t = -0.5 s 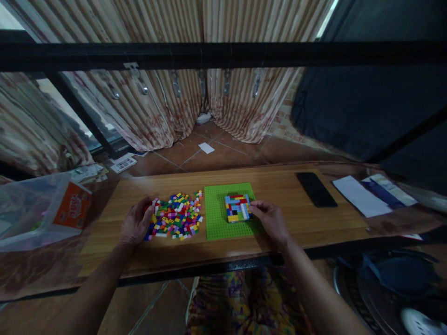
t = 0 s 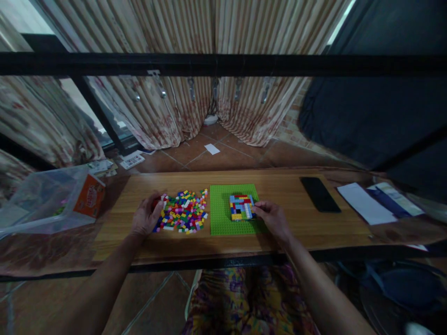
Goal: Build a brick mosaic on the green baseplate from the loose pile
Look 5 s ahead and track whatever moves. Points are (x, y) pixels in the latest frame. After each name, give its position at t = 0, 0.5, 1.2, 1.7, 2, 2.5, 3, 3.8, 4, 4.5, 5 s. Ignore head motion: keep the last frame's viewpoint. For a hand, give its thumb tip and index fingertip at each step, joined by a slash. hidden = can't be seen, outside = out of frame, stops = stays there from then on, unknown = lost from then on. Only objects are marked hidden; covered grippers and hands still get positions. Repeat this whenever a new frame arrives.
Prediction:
small dark blue brick: hidden hidden hidden (202, 219) (205, 216) (218, 217) (205, 213) (203, 209) (203, 209) (203, 207) (230, 217)
right hand: (253, 207)/(255, 207) (247, 220)/(247, 221) (207, 218)/(203, 214) (204, 217)/(201, 218) (207, 217)/(207, 213) (221, 218)/(219, 213) (207, 209)/(208, 209) (201, 208)/(202, 208) (200, 208)/(200, 208) (202, 206)/(202, 204) (232, 219)/(232, 214)

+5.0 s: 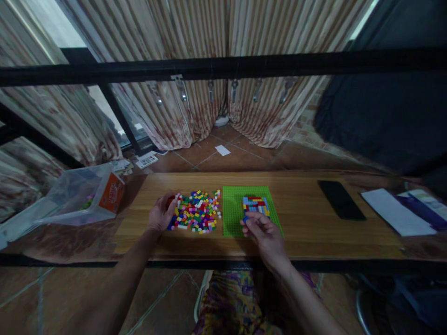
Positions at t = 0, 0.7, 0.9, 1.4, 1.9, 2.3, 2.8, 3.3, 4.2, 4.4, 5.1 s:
small dark blue brick: (245, 219) (272, 214) (268, 213) (270, 212) (267, 214) (266, 212) (270, 212) (270, 212) (267, 212) stops
right hand: (248, 220)/(246, 215) (271, 211)/(271, 213) (269, 210)/(268, 216) (270, 211)/(267, 214) (267, 213)/(266, 214) (267, 211)/(266, 211) (271, 211)/(270, 211) (270, 211)/(271, 212) (268, 213)/(265, 212) stops

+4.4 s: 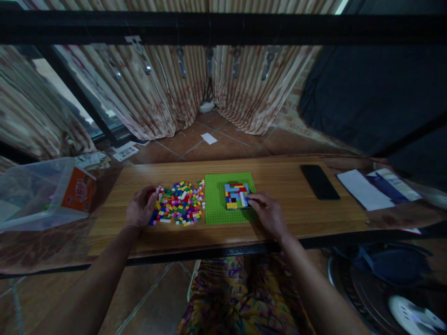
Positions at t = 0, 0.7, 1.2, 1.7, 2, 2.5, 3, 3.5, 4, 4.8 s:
long white brick: (166, 221) (166, 221) (166, 221) (166, 221) (166, 221) (166, 221) (166, 221) (165, 220) (164, 220) (241, 200)
right hand: (250, 201)/(246, 199) (249, 200)/(246, 200) (250, 194)/(250, 191) (246, 194)/(246, 192) (258, 193)/(255, 195) (201, 227)/(197, 222) (192, 219)/(189, 218) (168, 221)/(168, 219) (168, 220)/(168, 221) (246, 202)/(242, 199)

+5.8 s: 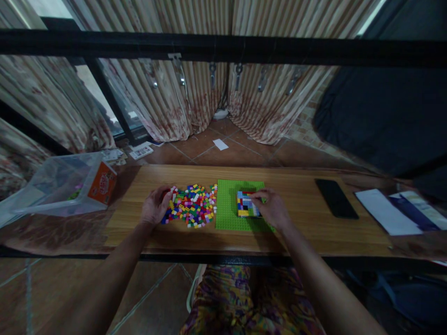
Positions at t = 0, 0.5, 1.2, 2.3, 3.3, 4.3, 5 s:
blue square brick: hidden hidden hidden hidden (193, 222) (251, 202) (251, 201)
left hand: (171, 193)/(172, 189) (171, 192)/(171, 189) (171, 193)/(171, 189) (165, 192)/(168, 190) (162, 191)/(164, 188) (165, 191)/(165, 188) (166, 192)/(165, 188)
right hand: (253, 197)/(250, 198) (251, 194)/(256, 187) (248, 195)/(248, 191) (192, 226)/(189, 224) (192, 228)/(189, 221) (252, 205)/(248, 200) (252, 204)/(250, 202)

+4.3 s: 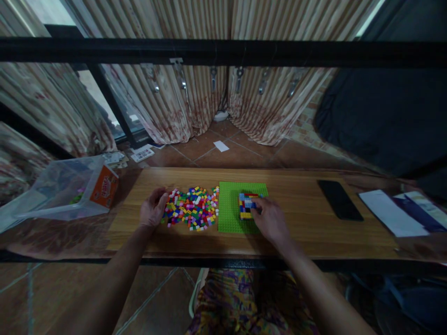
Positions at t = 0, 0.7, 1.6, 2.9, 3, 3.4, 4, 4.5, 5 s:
right hand: (254, 208)/(250, 203) (254, 206)/(252, 204) (257, 209)/(255, 208) (252, 200)/(253, 200) (251, 201)/(253, 200) (251, 201)/(253, 199) (261, 191)/(262, 191) (180, 222)/(176, 222) (182, 213)/(179, 216)

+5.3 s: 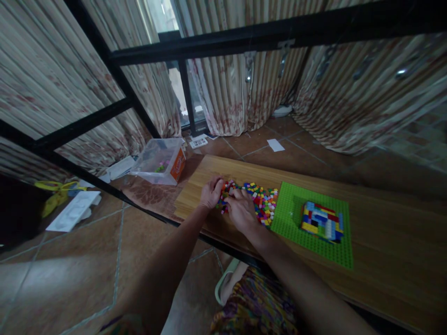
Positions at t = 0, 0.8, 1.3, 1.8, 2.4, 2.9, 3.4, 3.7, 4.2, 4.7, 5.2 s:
dark blue brick: hidden (234, 202) (323, 227) (323, 217) stops
pale yellow brick: hidden hidden hidden hidden hidden hidden hidden hidden hidden (243, 196) (276, 204)
right hand: (229, 203)/(224, 203) (236, 205)/(232, 204) (329, 230)/(319, 225) (327, 219)/(319, 220) (327, 214)/(326, 216) (362, 223)/(358, 222) (343, 236)/(339, 234) (275, 225)/(268, 222) (240, 195)/(238, 191) (244, 196)/(240, 193) (272, 208)/(269, 207)

